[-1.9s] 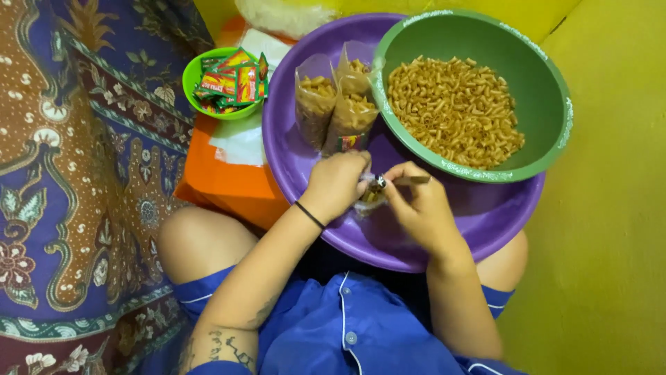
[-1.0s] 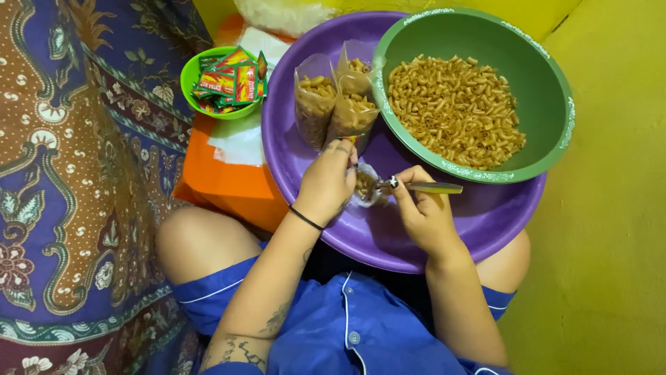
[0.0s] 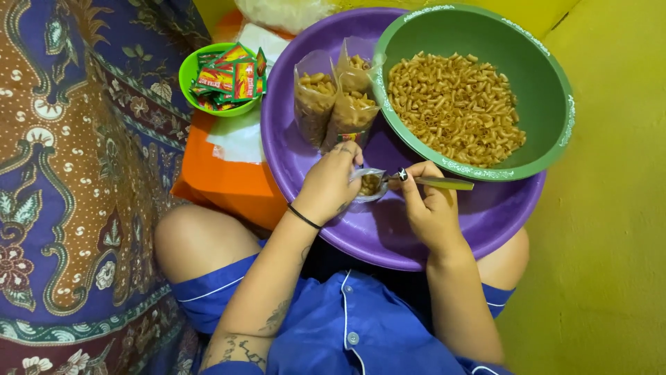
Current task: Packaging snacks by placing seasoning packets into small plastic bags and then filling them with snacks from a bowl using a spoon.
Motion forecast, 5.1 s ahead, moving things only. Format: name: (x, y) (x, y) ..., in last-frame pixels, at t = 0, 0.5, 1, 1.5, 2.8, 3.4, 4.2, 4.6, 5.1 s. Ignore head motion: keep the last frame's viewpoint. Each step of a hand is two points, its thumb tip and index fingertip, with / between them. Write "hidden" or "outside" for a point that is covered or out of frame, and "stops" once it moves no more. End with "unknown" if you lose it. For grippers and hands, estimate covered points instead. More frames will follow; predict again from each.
metal spoon: (417, 180) (418, 181) (411, 183) (408, 183) (410, 182) (408, 181) (409, 163) (406, 166) (405, 169)
small clear plastic bag: (368, 185) (370, 186) (368, 184) (368, 182) (366, 187) (368, 176) (366, 167) (365, 170) (365, 172)
left hand: (355, 178)/(359, 165) (361, 182)/(368, 179) (359, 176)/(356, 169) (357, 177)/(362, 176) (358, 173)/(358, 168) (350, 171)/(364, 163) (351, 169)/(364, 157) stops
right hand: (403, 178)/(397, 186) (398, 176)/(394, 184) (391, 181)/(389, 187) (391, 181)/(391, 187) (390, 179)/(388, 184) (385, 179)/(384, 185) (390, 163)/(386, 168) (386, 167)/(383, 172) (384, 169)/(380, 177)

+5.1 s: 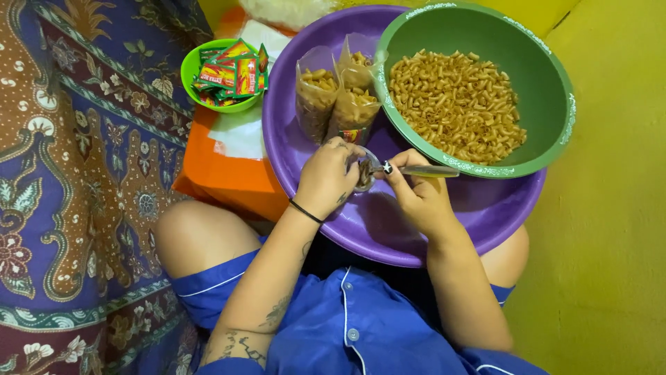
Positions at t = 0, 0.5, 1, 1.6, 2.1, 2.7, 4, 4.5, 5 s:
left hand: (353, 166)/(361, 158) (350, 166)/(366, 162) (353, 166)/(365, 160) (357, 172)/(349, 167) (354, 168)/(354, 165) (347, 166)/(356, 164) (353, 173)/(354, 169) (351, 164)/(365, 163) (353, 164)/(358, 161)

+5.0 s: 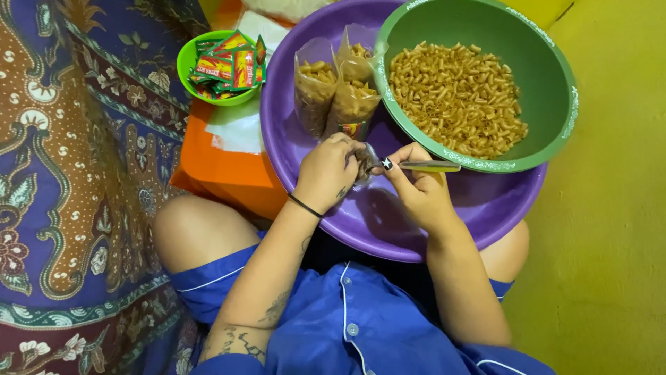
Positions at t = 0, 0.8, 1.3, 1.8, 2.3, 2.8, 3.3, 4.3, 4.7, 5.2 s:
metal spoon: (404, 166) (465, 97) (459, 83) (466, 80) (483, 76) (429, 135) (409, 155) (404, 158) stops
left hand: (353, 159)/(358, 156) (346, 155)/(361, 144) (352, 165)/(360, 142) (352, 163)/(361, 145) (350, 163)/(362, 144) (349, 163)/(361, 146) (349, 162)/(355, 153) (347, 161)/(351, 160) (353, 167)/(359, 160) (348, 161)/(362, 155)
right hand: (384, 164)/(383, 167) (479, 94)/(469, 98) (459, 82)/(453, 84) (468, 74)/(455, 86) (488, 65)/(474, 72) (435, 125)/(423, 136) (394, 151)/(392, 160) (386, 159)/(383, 168) (383, 160)/(381, 169) (383, 162)/(381, 174)

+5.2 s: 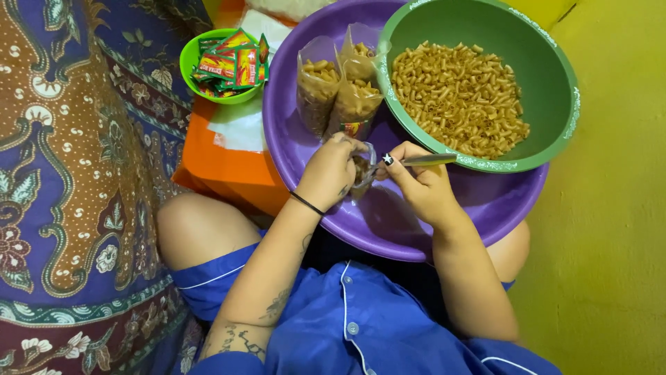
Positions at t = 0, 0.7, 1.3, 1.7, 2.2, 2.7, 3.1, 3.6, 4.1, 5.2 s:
right hand: (385, 161)/(383, 173) (390, 158)/(386, 170) (379, 164)/(378, 175) (386, 157)/(379, 165) (395, 156)/(390, 167) (396, 156)/(390, 167) (397, 158)/(393, 169) (400, 155)/(392, 166) (395, 158)/(389, 169) (399, 155)/(391, 166)

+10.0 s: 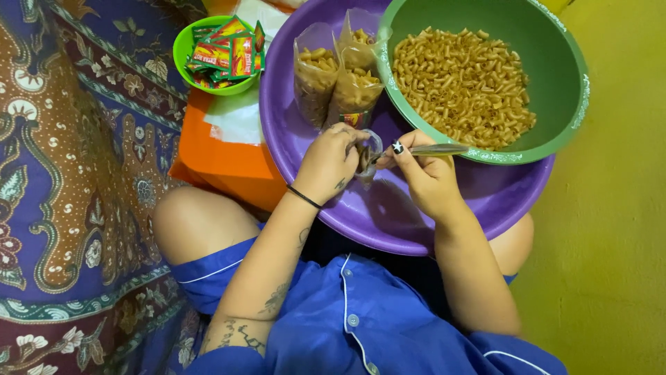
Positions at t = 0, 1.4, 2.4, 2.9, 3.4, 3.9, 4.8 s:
metal spoon: (414, 151) (477, 93) (498, 77) (435, 116) (403, 141) (404, 145) (400, 151)
left hand: (351, 149)/(366, 139) (348, 151)/(362, 136) (347, 150)/(362, 134) (349, 148)/(364, 135) (349, 146)/(355, 133) (345, 146)/(341, 139) (352, 154)/(351, 148)
right hand: (394, 146)/(386, 155) (480, 89)/(471, 94) (509, 62)/(500, 66) (439, 103)/(425, 116) (389, 136)/(387, 142) (385, 142)/(385, 155) (378, 150)/(377, 162)

